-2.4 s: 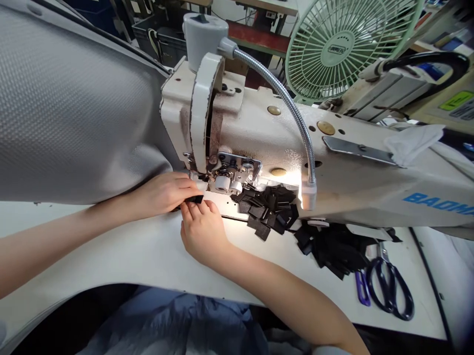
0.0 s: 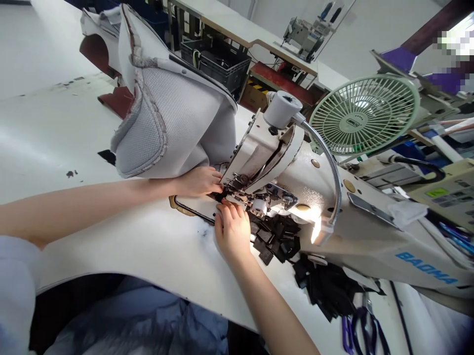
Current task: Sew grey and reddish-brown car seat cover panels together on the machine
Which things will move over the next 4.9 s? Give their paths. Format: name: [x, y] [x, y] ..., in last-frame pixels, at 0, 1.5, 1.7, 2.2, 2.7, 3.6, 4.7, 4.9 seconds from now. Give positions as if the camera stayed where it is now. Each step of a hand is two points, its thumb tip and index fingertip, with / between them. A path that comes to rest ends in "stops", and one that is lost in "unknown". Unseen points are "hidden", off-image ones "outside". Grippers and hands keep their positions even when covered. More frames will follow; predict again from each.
grey and reddish-brown car seat cover: [167, 113] [59, 113] [70, 129] [94, 152] [63, 154] outside [125, 166] [126, 164]
small black strap tab: [217, 197] outside outside outside outside outside hidden hidden
left hand: [219, 189]/[220, 195] [26, 157]/[31, 184] [29, 176]/[34, 185] outside outside outside [136, 242]/[162, 225] [136, 241]/[164, 228]

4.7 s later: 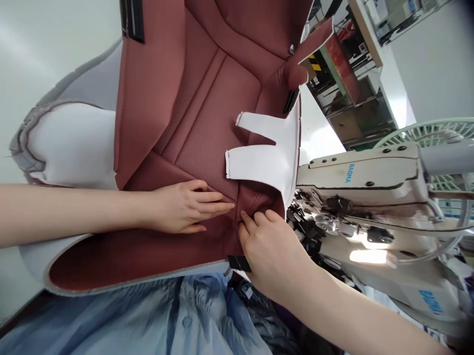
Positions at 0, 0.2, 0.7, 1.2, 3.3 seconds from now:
grey and reddish-brown car seat cover: [196, 138] [197, 136] [202, 140] [195, 144] [124, 117]
left hand: [205, 225]/[232, 217] [206, 225]/[232, 219] [206, 228]/[227, 223] [204, 231]/[224, 228] unknown
right hand: [244, 255]/[241, 229] [246, 254]/[243, 233] [252, 245]/[252, 248] [247, 269]/[246, 269] [251, 198]/[247, 201]

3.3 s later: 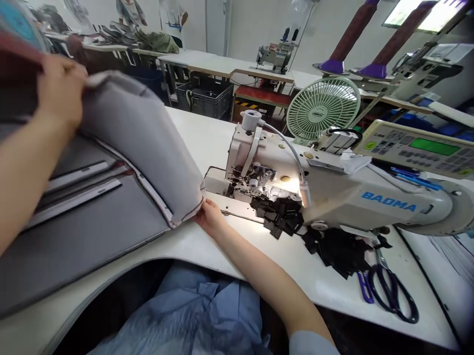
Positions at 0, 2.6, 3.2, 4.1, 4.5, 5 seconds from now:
grey and reddish-brown car seat cover: [96, 177] [161, 176] [171, 173] [163, 180] stops
right hand: [191, 196]/[198, 203] [231, 208]/[227, 202] [228, 202]/[229, 205] [277, 195]/[277, 196] [289, 203]/[286, 207] [282, 200]/[281, 203]

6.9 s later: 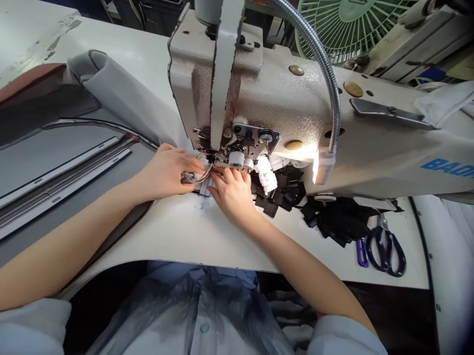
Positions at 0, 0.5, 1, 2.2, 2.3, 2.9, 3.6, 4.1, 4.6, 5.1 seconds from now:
grey and reddish-brown car seat cover: [81, 168] [80, 167] [80, 166] [68, 166] [67, 167] [73, 167] [71, 163] [67, 161] [60, 190] [86, 215]
small white fabric label: [207, 187] [209, 185] [211, 184] [209, 169] [210, 169] [210, 164] [210, 172] [211, 173] [203, 166] [213, 172]
left hand: [194, 178]/[202, 175] [192, 182]/[204, 176] [191, 183]/[208, 176] [191, 187]/[201, 181] [191, 187]/[204, 176] [193, 178]/[204, 172] [194, 178]/[201, 177] [199, 179]/[207, 172] unknown
right hand: [209, 186]/[210, 173] [209, 189]/[212, 174] [209, 188]/[213, 175] [213, 184]/[209, 178] [213, 184]/[209, 178] [216, 179]/[211, 169] [218, 179]/[213, 170] [222, 178]/[215, 168] [198, 187]/[199, 185] [203, 202]/[201, 190]

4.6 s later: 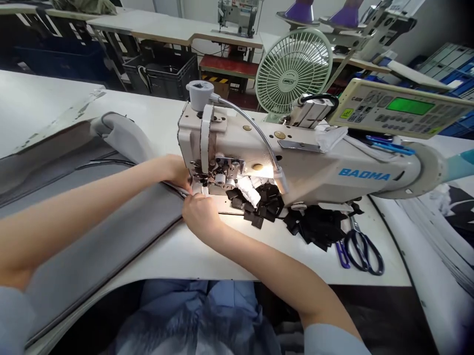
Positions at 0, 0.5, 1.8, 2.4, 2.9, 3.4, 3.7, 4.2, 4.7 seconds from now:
grey and reddish-brown car seat cover: [85, 212] [99, 234] [101, 242] [100, 237] [105, 233] [101, 235] [102, 235] [107, 230] [108, 228]
small white fabric label: [197, 188] [205, 193] stops
right hand: [193, 205]/[194, 205] [198, 218]/[195, 209] [203, 200]/[200, 196] [213, 201]/[208, 199] [213, 201]/[204, 201] [208, 199]/[210, 198] [205, 197]/[207, 199] [202, 202]/[203, 203] [203, 218]/[201, 214]

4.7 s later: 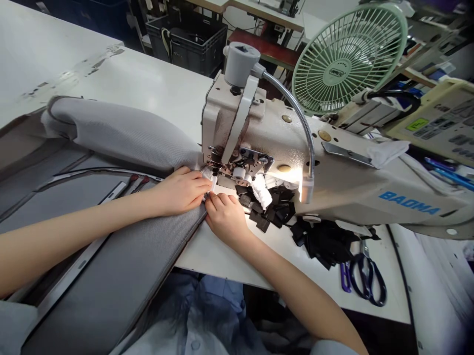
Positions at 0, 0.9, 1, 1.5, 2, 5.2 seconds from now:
grey and reddish-brown car seat cover: [107, 202] [113, 197] [111, 198] [112, 208] [109, 208] [92, 217]
left hand: [203, 193]/[210, 191] [206, 187]/[212, 187] [205, 187]/[212, 186] [202, 190]/[212, 187] [198, 189]/[212, 186] [210, 219]/[199, 211]
right hand: [207, 209]/[206, 204] [212, 199]/[209, 189] [211, 199]/[209, 189] [208, 203]/[208, 190] [206, 204]/[207, 189] outside

